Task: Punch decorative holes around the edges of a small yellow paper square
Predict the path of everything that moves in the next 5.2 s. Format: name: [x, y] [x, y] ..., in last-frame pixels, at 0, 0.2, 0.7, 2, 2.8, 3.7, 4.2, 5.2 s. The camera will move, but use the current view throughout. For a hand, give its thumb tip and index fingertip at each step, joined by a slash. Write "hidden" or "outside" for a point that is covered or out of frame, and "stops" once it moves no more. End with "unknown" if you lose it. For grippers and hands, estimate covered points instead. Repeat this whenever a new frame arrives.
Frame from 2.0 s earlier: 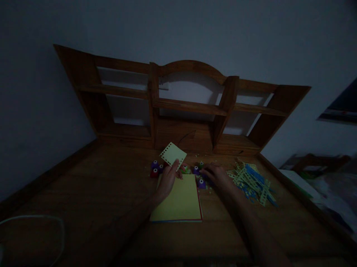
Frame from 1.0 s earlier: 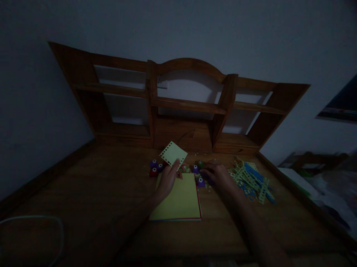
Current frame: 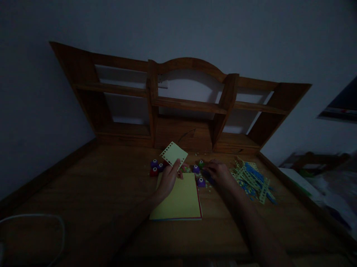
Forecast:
small yellow paper square with punched edges: [174, 155] [174, 155] [174, 155] [174, 155] [174, 155] [175, 155] [176, 155] [181, 156]
left hand: [180, 160]/[187, 166] [179, 160]/[187, 166] [179, 160]/[187, 166] [179, 160]/[186, 166] [179, 161]/[187, 166] [180, 161]/[187, 167] [180, 161]/[187, 167] [184, 164]/[185, 175]

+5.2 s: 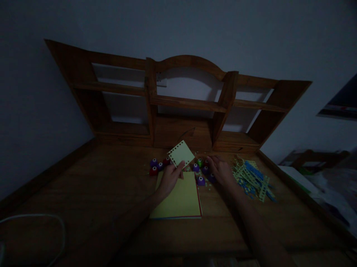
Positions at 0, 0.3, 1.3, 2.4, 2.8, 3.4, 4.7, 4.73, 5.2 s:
small yellow paper square with punched edges: [181, 155] [187, 158] [181, 153] [193, 156] [194, 155] [192, 157] stops
left hand: [184, 163]/[185, 173] [186, 165]/[185, 173] [181, 161]/[182, 167] [188, 164]/[187, 172] [192, 169]/[192, 165] [193, 170]/[193, 167] [192, 170]/[192, 166] [192, 170]/[192, 166] [191, 168]/[190, 168]
right hand: [210, 160]/[207, 161] [211, 159]/[208, 159] [193, 162]/[191, 159] [203, 159]/[202, 164] [204, 159]/[202, 163] [202, 160]/[201, 163] [201, 161]/[200, 166] stops

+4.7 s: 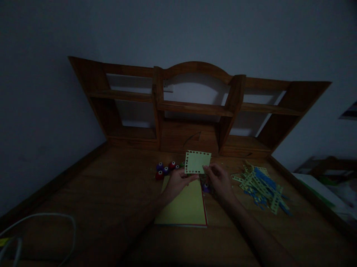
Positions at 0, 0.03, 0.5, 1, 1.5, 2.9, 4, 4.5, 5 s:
left hand: [198, 176]/[197, 172] [198, 176]/[197, 172] [196, 174]/[196, 174] [194, 171]/[194, 177] [197, 174]/[197, 173] [200, 179]/[201, 181] [192, 169]/[195, 178] [190, 168]/[190, 165] [184, 164]/[181, 156]

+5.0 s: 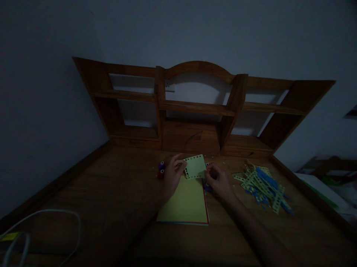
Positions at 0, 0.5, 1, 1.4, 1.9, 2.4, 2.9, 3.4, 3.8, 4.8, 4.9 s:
left hand: [185, 163]/[183, 155] [185, 162]/[184, 162] [186, 163]/[187, 163] stops

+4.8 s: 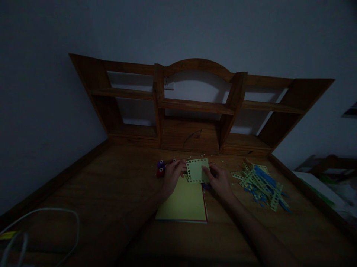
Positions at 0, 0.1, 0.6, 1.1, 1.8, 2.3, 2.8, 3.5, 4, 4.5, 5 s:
small yellow paper square with punched edges: [197, 171] [197, 170] [198, 170] [198, 170] [198, 170] [198, 171] [198, 170] [191, 159] [187, 156] [194, 163] [192, 162]
left hand: [184, 161]/[187, 163] [185, 161]/[188, 163] [185, 160]/[188, 163] [186, 161]/[187, 162] [192, 167]/[192, 166] [197, 172]/[198, 171] [200, 177]/[201, 178] [192, 166]/[193, 169] [189, 164]/[190, 168] [194, 171]/[195, 178] unknown
right hand: [205, 167]/[204, 171] [206, 167]/[204, 171] [205, 167]/[204, 172] [206, 167]/[204, 171] [206, 167]/[205, 171] [206, 167]/[204, 170] [206, 167]/[207, 173] [214, 163]/[210, 170] [216, 158]/[214, 157] unknown

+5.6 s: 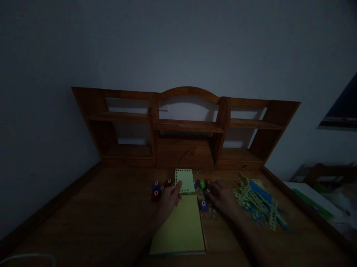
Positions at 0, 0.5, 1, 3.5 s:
small yellow paper square with punched edges: [185, 180] [166, 171] hidden [160, 169]
left hand: [181, 183]/[180, 197] [165, 176]/[166, 180] unknown
right hand: [210, 192]/[208, 188] [210, 194]/[208, 191] [210, 190]/[208, 189] [215, 184]/[211, 191]

